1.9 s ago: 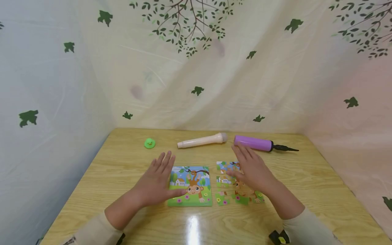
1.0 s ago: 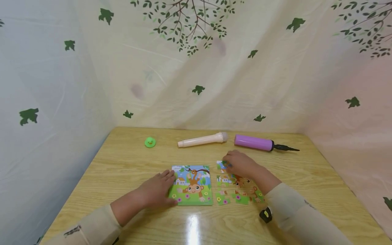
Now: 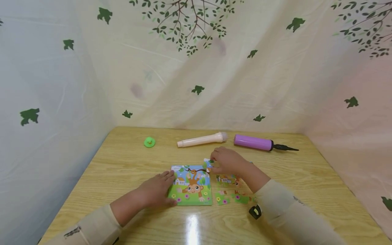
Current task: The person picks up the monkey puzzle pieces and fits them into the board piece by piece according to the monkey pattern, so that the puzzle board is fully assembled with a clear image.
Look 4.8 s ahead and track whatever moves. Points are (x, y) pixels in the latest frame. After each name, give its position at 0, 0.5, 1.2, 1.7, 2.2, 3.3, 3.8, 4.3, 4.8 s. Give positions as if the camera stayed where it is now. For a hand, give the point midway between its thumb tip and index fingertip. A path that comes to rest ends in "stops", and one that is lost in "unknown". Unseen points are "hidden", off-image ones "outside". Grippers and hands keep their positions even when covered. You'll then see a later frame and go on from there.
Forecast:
puzzle piece with sky, cloud and leaves: (209, 164) (183, 172) (179, 171) stops
puzzle piece with monkey tail on branch: (234, 166) (234, 166) (234, 166) (234, 166) (234, 166) hidden (234, 165) (233, 165) (223, 161)
right hand: (212, 166) (189, 172) (183, 174) (181, 174) (181, 173) (204, 160) (233, 165) (234, 167) (225, 162)

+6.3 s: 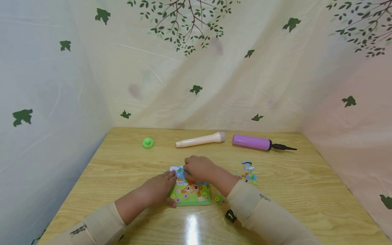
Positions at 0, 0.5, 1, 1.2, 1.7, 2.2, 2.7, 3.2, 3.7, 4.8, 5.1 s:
puzzle piece with dark branch and sky: (247, 166) (247, 166) (247, 166) (247, 166) (247, 166) (248, 165) (245, 163) (222, 162) (201, 169) (198, 171) (198, 171)
right hand: (187, 173) (186, 175) (200, 162) (214, 157) (241, 159) (245, 166) (244, 164) (222, 163) (201, 172) (197, 175) (198, 174)

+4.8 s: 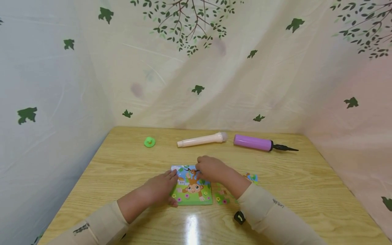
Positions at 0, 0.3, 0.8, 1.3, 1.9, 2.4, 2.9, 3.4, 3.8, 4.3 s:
puzzle piece with small white house: (224, 180) (224, 180) (224, 180) (223, 179) (217, 177) (187, 183) (180, 182) stops
right hand: (199, 175) (199, 174) (207, 167) (226, 181) (216, 174) (189, 179) (182, 179) (182, 178) (188, 174) (225, 170)

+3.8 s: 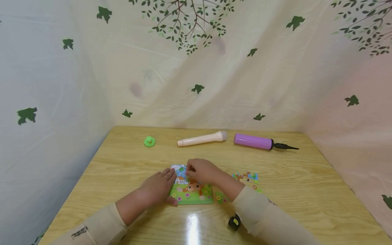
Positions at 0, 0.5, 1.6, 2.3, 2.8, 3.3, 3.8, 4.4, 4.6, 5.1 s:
puzzle piece with monkey face: (239, 178) (239, 178) (227, 177) (195, 183) stops
right hand: (188, 173) (226, 169) (227, 175) (200, 179) (193, 183) (191, 185) (196, 179) (236, 170) (244, 173) (247, 178)

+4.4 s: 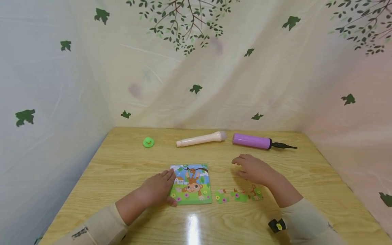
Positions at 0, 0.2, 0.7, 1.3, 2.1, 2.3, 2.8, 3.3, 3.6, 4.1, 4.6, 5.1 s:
puzzle piece with monkey ear and leaf: (248, 176) (247, 176) (248, 175) (243, 174) (217, 176) (209, 178) (199, 182) (198, 183) (198, 183) (203, 182) stops
right hand: (235, 169) (242, 173) (246, 177) (241, 176) (216, 176) (209, 179) (197, 183) (196, 184) (197, 184) (215, 186) (221, 198) (219, 196)

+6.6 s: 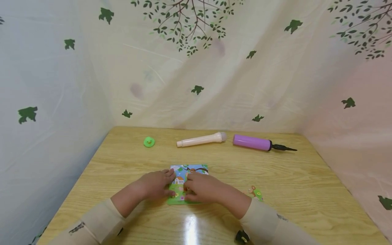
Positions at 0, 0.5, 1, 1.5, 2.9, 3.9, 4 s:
green puzzle piece with monkey chin and grass: hidden hidden hidden hidden (234, 196) (191, 194) (190, 194)
right hand: (185, 195) (185, 196) (184, 196) (198, 186) (232, 199) (192, 194) (190, 194)

